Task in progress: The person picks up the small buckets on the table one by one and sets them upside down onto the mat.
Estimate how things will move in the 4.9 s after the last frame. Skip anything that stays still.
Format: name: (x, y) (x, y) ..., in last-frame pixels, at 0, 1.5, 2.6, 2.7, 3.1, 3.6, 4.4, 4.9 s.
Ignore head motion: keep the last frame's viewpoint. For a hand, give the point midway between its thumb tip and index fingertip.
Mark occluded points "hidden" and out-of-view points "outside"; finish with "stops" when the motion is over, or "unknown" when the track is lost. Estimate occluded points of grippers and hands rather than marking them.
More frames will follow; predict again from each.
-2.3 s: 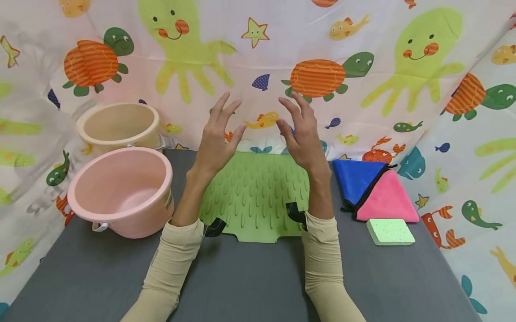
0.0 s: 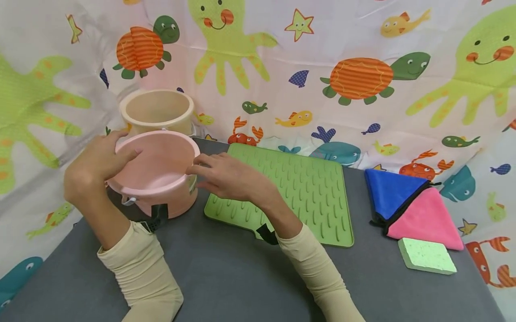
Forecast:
pink plastic bucket: (159, 174) (163, 167) (207, 137) (213, 132) (238, 131) (261, 128) (279, 106) (272, 81)
left hand: (138, 140) (142, 140) (178, 124) (187, 125) (212, 128) (217, 105) (249, 117) (235, 104)
right hand: (196, 182) (201, 169) (235, 138) (242, 134) (266, 123) (296, 117) (335, 96) (306, 119)

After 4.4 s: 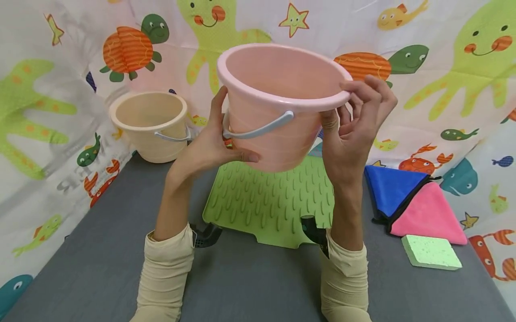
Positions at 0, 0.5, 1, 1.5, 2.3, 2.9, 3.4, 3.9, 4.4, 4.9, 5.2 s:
pink plastic bucket: (281, 106) (272, 79) (286, 56) (288, 57) (283, 65) (277, 94) (262, 105) (261, 121) (255, 136) (255, 147) (252, 151)
left hand: (246, 118) (231, 104) (241, 95) (246, 98) (251, 98) (249, 108) (236, 96) (244, 108) (244, 119) (243, 134) (241, 138)
right hand: (337, 93) (306, 118) (316, 106) (321, 99) (325, 100) (316, 94) (297, 100) (286, 112) (271, 127) (271, 141) (268, 145)

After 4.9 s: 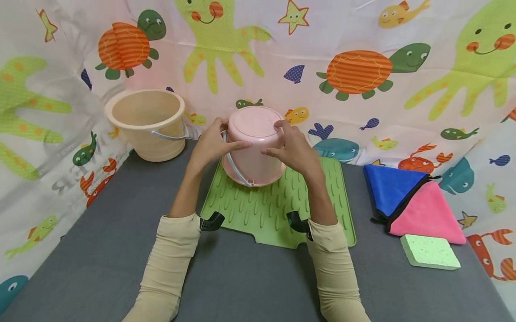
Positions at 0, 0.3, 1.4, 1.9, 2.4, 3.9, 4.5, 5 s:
pink plastic bucket: (254, 147) (252, 151) (253, 153) (253, 154) (255, 159) stops
cream plastic bucket: (149, 124) (149, 124) (149, 124) (149, 124) (149, 124) (149, 130) (152, 148) (155, 164)
left hand: (242, 133) (239, 137) (238, 139) (235, 137) (221, 123) (166, 131) (175, 154) (179, 173)

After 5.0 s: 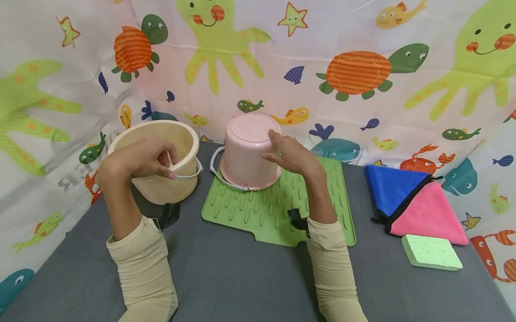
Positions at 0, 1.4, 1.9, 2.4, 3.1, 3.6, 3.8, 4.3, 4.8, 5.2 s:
cream plastic bucket: (156, 161) (159, 166) (149, 159) (201, 139) (280, 139) (332, 123) (338, 125) (338, 121) (340, 115) (335, 113)
left hand: (180, 171) (171, 184) (154, 173) (194, 167) (283, 144) (272, 108) (276, 110) (281, 107) (284, 120) (288, 111)
right hand: (267, 148) (268, 145) (267, 146) (222, 156) (311, 144) (399, 122) (418, 119) (410, 108) (417, 94) (417, 87)

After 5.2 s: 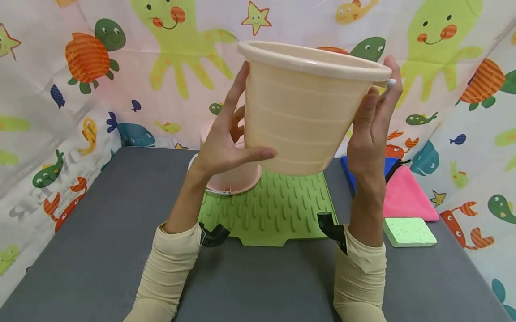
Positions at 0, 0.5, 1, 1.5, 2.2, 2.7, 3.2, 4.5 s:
cream plastic bucket: (306, 106) (300, 86) (330, 80) (329, 73) (325, 98) (317, 104) (303, 125) (306, 143)
left hand: (260, 109) (262, 103) (285, 126) (285, 117) (276, 106) (279, 114) (284, 132) (285, 132)
right hand: (379, 76) (328, 117) (360, 110) (370, 97) (364, 92) (343, 108) (330, 127) (337, 126)

